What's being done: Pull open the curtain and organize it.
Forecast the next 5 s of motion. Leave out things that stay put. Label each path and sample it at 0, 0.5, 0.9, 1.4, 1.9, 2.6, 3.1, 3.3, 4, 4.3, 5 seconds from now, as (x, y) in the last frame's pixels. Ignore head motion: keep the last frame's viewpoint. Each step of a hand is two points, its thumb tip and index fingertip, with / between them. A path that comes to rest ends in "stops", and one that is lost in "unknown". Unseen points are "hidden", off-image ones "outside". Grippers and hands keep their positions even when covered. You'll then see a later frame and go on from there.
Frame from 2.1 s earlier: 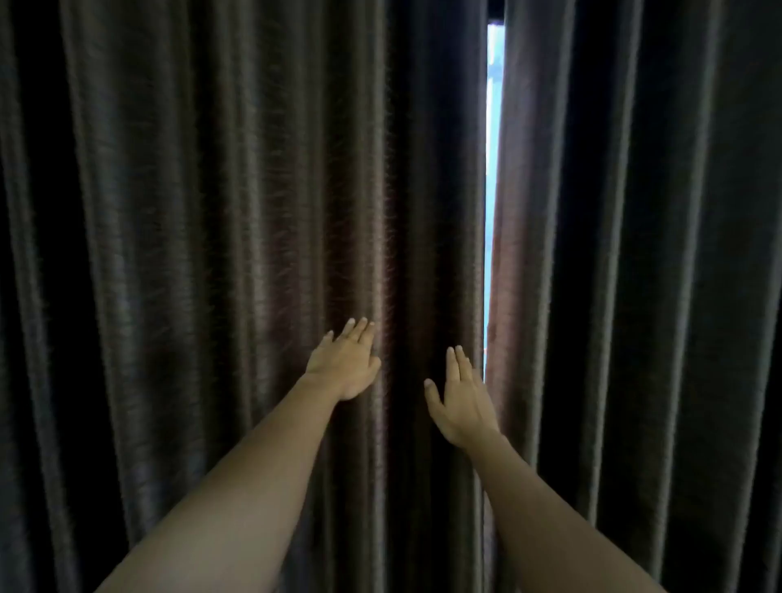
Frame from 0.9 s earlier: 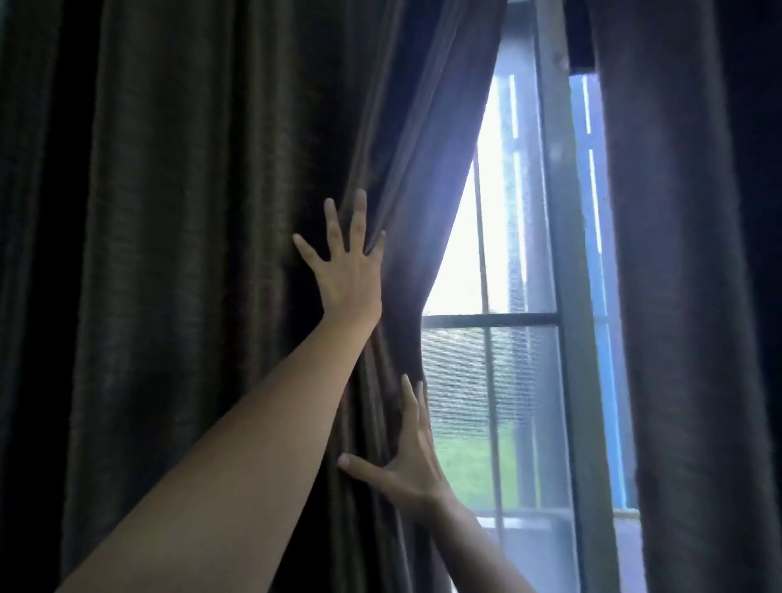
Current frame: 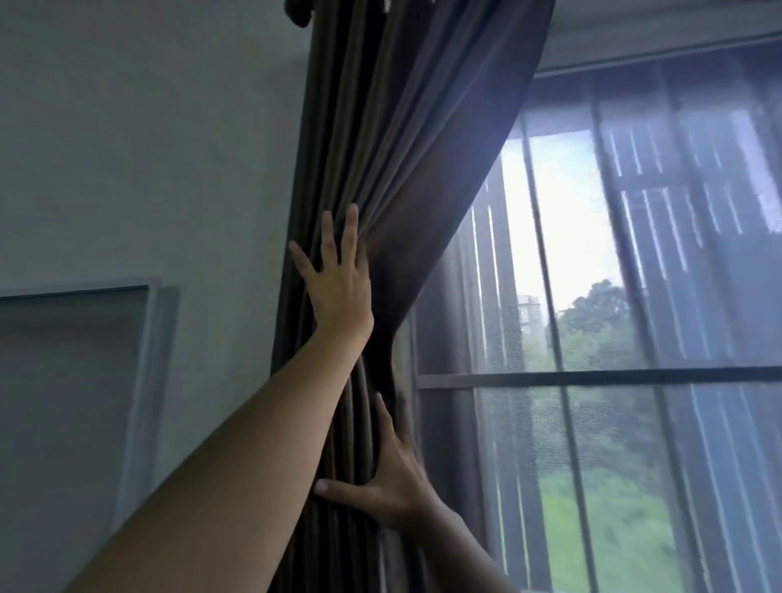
brown curtain panel: (354, 367) (223, 390) (303, 413) (463, 415) hidden hidden hidden hidden hidden hidden hidden
left hand: (348, 303)/(356, 233) (231, 313)/(244, 232) (340, 320)/(330, 279) (770, 308)/(713, 248) outside outside outside outside outside outside outside
right hand: (309, 485)/(374, 387) (153, 500)/(243, 398) (247, 564)/(308, 444) outside outside outside outside outside unknown

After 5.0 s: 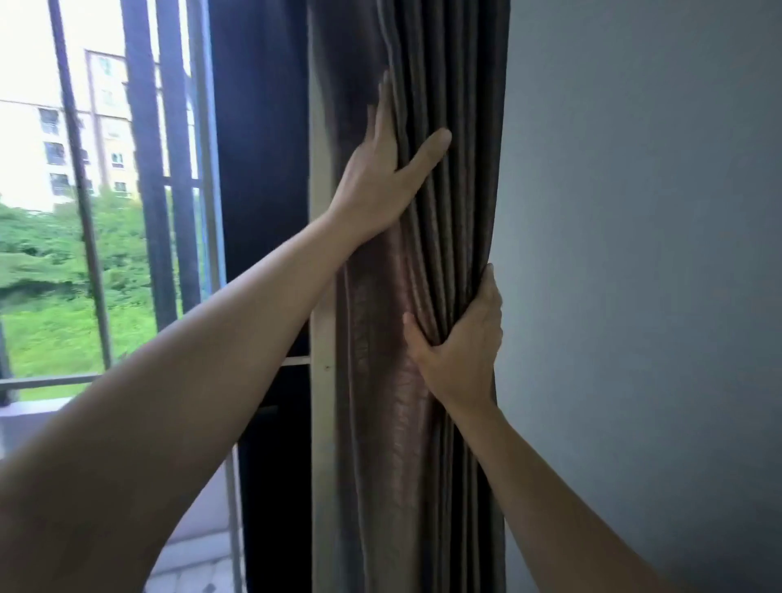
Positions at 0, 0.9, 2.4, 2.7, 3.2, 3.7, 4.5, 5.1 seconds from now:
brown curtain panel: (415, 287) (216, 375) (295, 450) (258, 413) (294, 468) (300, 473) (296, 487) (267, 481)
left hand: (443, 138)/(383, 82) (83, 392)/(66, 383) (237, 418)/(240, 365) (218, 437)/(248, 381) (237, 441)/(258, 365) (275, 431)/(258, 368) (254, 433)/(261, 357) (260, 430)/(261, 363)
right hand: (405, 311)/(480, 264) (101, 474)/(182, 387) outside/(209, 508) (288, 419)/(339, 376) (237, 566)/(247, 508) outside/(211, 539) outside/(266, 508) (330, 469)/(353, 423)

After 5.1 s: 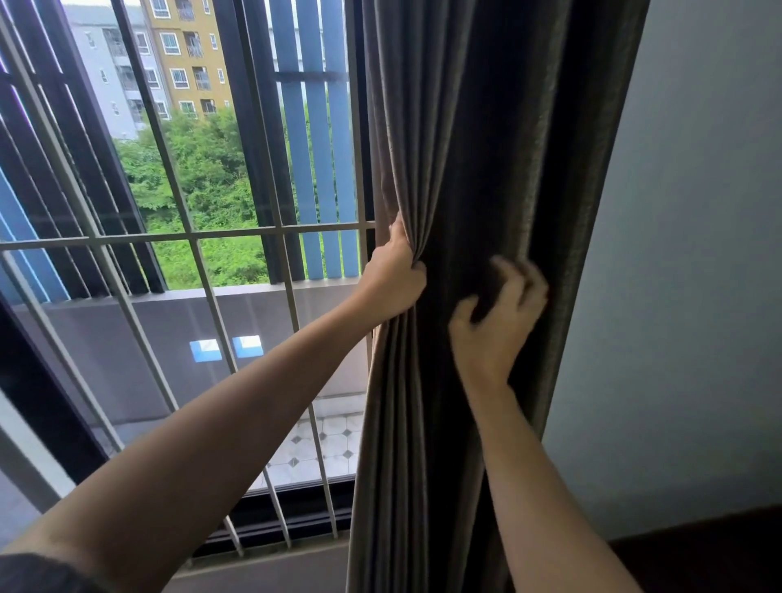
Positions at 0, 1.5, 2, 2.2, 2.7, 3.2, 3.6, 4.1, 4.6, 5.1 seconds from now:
brown curtain panel: (464, 269) (467, 277) (434, 314) (425, 319) (409, 302) (403, 298) (424, 304) (429, 309) (441, 271) (433, 280)
left hand: (411, 268)/(402, 215) (416, 279)/(411, 213) (486, 275)/(447, 218) (446, 275)/(430, 219) (395, 290)/(410, 278) (385, 284)/(405, 274) (402, 306)/(411, 296) (406, 306)/(414, 267) (471, 303)/(426, 256) (451, 311)/(429, 298)
right hand: (473, 302)/(494, 263) (499, 316)/(515, 266) (403, 388)/(403, 332) (422, 369)/(407, 332) (414, 322)/(410, 300) (407, 321)/(407, 299) (419, 344)/(420, 329) (416, 380)/(413, 348) (374, 374)/(397, 338) (384, 382)/(413, 354)

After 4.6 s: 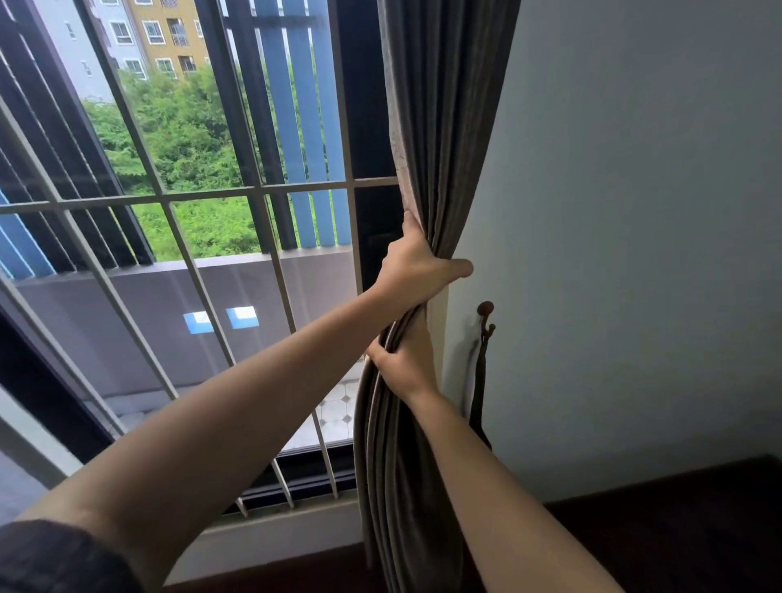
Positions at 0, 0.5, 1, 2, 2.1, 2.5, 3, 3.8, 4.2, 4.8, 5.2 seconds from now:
brown curtain panel: (434, 232) (425, 242) (428, 241) (420, 307) (420, 310) (420, 314) (428, 312) (415, 310) (425, 306) (418, 291) (420, 285)
brown fabric curtain tieback: (478, 422) (478, 422) (478, 422) (467, 399) (471, 408) (468, 415) (400, 354) (361, 363) (365, 363) (388, 350) (393, 340)
left hand: (465, 266)/(418, 217) (444, 275)/(421, 261) (420, 260)/(418, 246) (416, 255)/(417, 253) (416, 255)/(417, 251) (420, 252)/(421, 245) (425, 253)/(426, 242) (426, 249)/(424, 242) (441, 251)/(434, 242) (384, 268)/(384, 247) (388, 363)/(386, 352)
right hand: (365, 342)/(388, 304) (376, 350)/(405, 321) (380, 357)/(398, 326) (468, 379)/(487, 361) (467, 387)/(484, 369) (445, 375)/(444, 374) (404, 357)/(391, 345) (370, 325)/(428, 312) (384, 324)/(437, 300) (399, 330)/(411, 330) (401, 333)/(413, 340)

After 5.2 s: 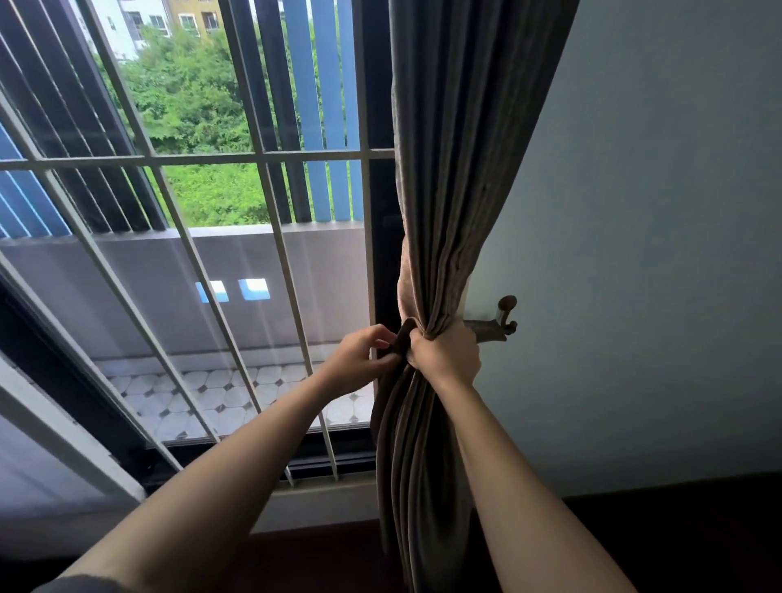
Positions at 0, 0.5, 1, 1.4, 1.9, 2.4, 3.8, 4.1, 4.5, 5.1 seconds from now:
brown curtain panel: (437, 275) (431, 277) (424, 276) (425, 278) (425, 277) (415, 273) (400, 272) (402, 273) (404, 276) (426, 281)
brown fabric curtain tieback: (403, 339) (407, 357) (402, 356) (398, 349) (411, 351) (417, 344) (423, 335) (426, 339) (429, 337) (441, 343)
left hand: (396, 357)/(395, 345) (396, 326)/(401, 327) (391, 326)/(397, 327) (368, 320)/(367, 320) (378, 320)/(379, 327) (399, 360)/(418, 339) (410, 349)/(411, 336) (412, 353)/(416, 340) (417, 353)/(417, 341) (432, 358)/(427, 339)
right hand: (413, 327)/(425, 335) (398, 326)/(425, 322) (387, 317)/(420, 303) (397, 318)/(422, 304) (401, 323)/(424, 298) (403, 319)/(415, 299) (440, 366)/(437, 365) (424, 350)/(418, 335) (435, 352)/(432, 359) (451, 360)/(448, 367)

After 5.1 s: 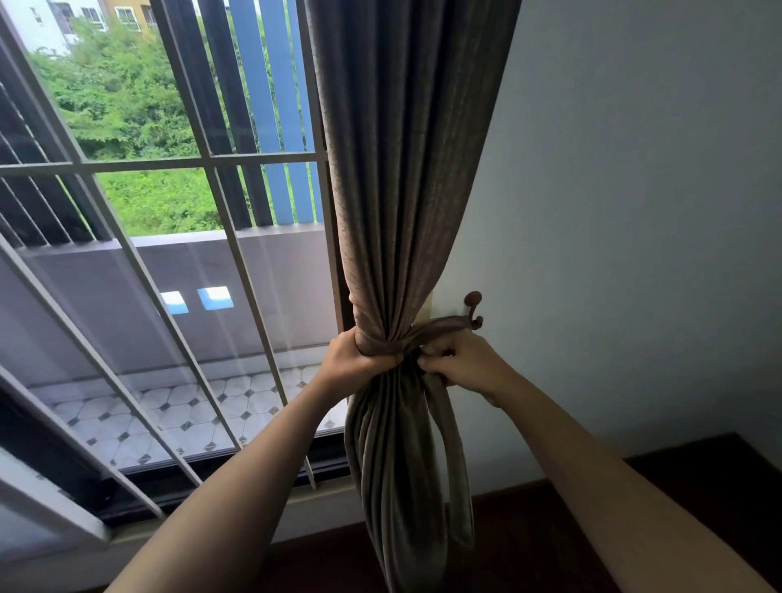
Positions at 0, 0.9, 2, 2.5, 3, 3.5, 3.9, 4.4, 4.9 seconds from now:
brown curtain panel: (391, 281) (380, 282) (380, 282) (381, 275) (405, 264) (430, 287) (530, 299) (582, 289) (585, 288)
brown fabric curtain tieback: (409, 342) (378, 351) (362, 357) (364, 363) (364, 363) (377, 371) (450, 382) (518, 375) (528, 372)
left hand: (401, 359)/(395, 339) (384, 391)/(368, 402) (355, 345)/(345, 347) (354, 348)/(359, 345) (371, 345)/(357, 341) (362, 387)/(350, 372) (372, 359)/(379, 359) (460, 328)/(452, 318) (476, 316)/(473, 309)
right hand: (420, 359)/(417, 367) (401, 344)/(395, 340) (372, 361)/(388, 342) (371, 335)/(395, 327) (385, 334)/(404, 331) (412, 340)/(420, 356) (501, 358)/(507, 372) (564, 342)/(568, 366) (564, 335)/(574, 364)

